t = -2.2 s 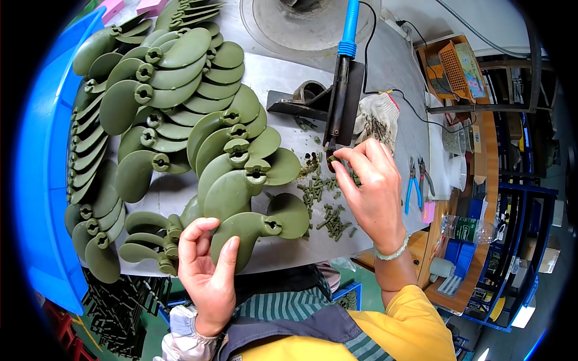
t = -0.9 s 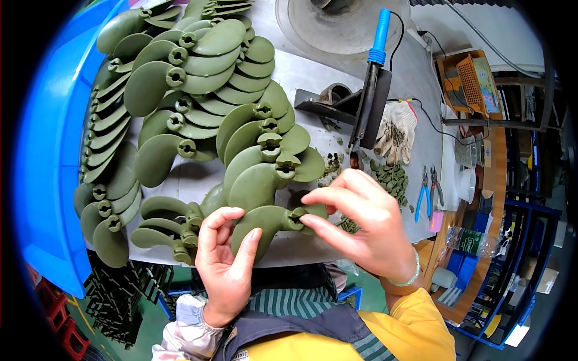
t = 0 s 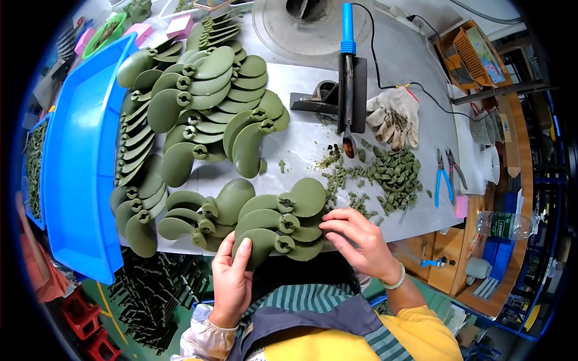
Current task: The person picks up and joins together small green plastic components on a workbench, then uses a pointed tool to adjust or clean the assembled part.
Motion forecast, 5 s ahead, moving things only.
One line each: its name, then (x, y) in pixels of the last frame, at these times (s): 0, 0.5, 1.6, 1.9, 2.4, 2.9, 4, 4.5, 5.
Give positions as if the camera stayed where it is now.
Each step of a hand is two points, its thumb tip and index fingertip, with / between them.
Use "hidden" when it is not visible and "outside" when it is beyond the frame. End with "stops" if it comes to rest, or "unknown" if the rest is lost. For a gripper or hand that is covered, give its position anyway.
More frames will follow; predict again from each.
green plastic propeller: (284, 244) (293, 265) (324, 263) (293, 257) (259, 236) (249, 225) (267, 223) stops
nested pair of green propellers: (286, 214) (312, 242) (309, 233) (301, 222) (271, 214) (259, 202) (276, 192) stops
metal tweezers: hidden hidden hidden hidden (410, 212) (402, 201) (455, 202) (435, 222) (443, 225)
left hand: (245, 242)/(247, 226) (267, 256)/(264, 237) (266, 292)/(237, 235) (267, 264)/(242, 219) (239, 233)/(228, 212) (229, 228)/(218, 208) (236, 236)/(228, 212) (363, 233)/(379, 214) (388, 217)/(391, 205)
right hand: (332, 235)/(328, 226) (350, 224)/(350, 210) (334, 214)/(316, 212) (327, 221)/(315, 217) (322, 238)/(315, 236) (398, 210)/(406, 205) (458, 207)/(454, 202) (425, 219)/(422, 215) (445, 225)/(436, 220)

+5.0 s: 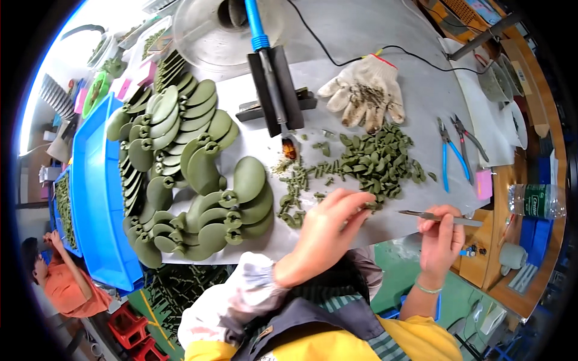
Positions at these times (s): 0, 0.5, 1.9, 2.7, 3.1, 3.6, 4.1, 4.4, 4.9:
green plastic propeller: (233, 236) (233, 236) (259, 257) (314, 231) (316, 224) stops
metal tweezers: (441, 218) (395, 244) (367, 171) (337, 145) (324, 134) (328, 138) (332, 143) (334, 146) (327, 191)
small green plastic fin: (370, 205) (328, 230) (316, 171) (291, 156) (281, 150) (288, 157) (294, 165) (299, 170) (282, 211)
left hand: (362, 215)/(367, 200) (319, 233)/(324, 218) (221, 265)/(213, 245) (270, 245)/(269, 227) (274, 239)/(273, 223) stops
right hand: (446, 216)/(433, 211) (393, 243)/(381, 238) (355, 163)/(344, 163) unknown

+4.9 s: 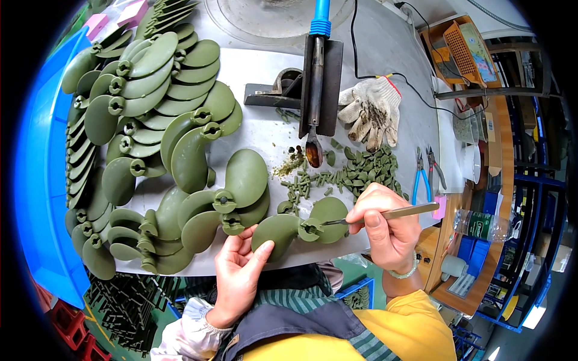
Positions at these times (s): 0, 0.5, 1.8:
green plastic propeller: (307, 230) (307, 230) (289, 261)
metal tweezers: (381, 215) (376, 221) (390, 279)
small green plastic fin: (313, 225) (312, 224) (288, 256)
left hand: (268, 245)/(261, 225) (269, 247)/(261, 227) (252, 276)/(239, 257)
right hand: (357, 212)/(353, 216) (346, 223)/(347, 219) (367, 278)/(362, 266)

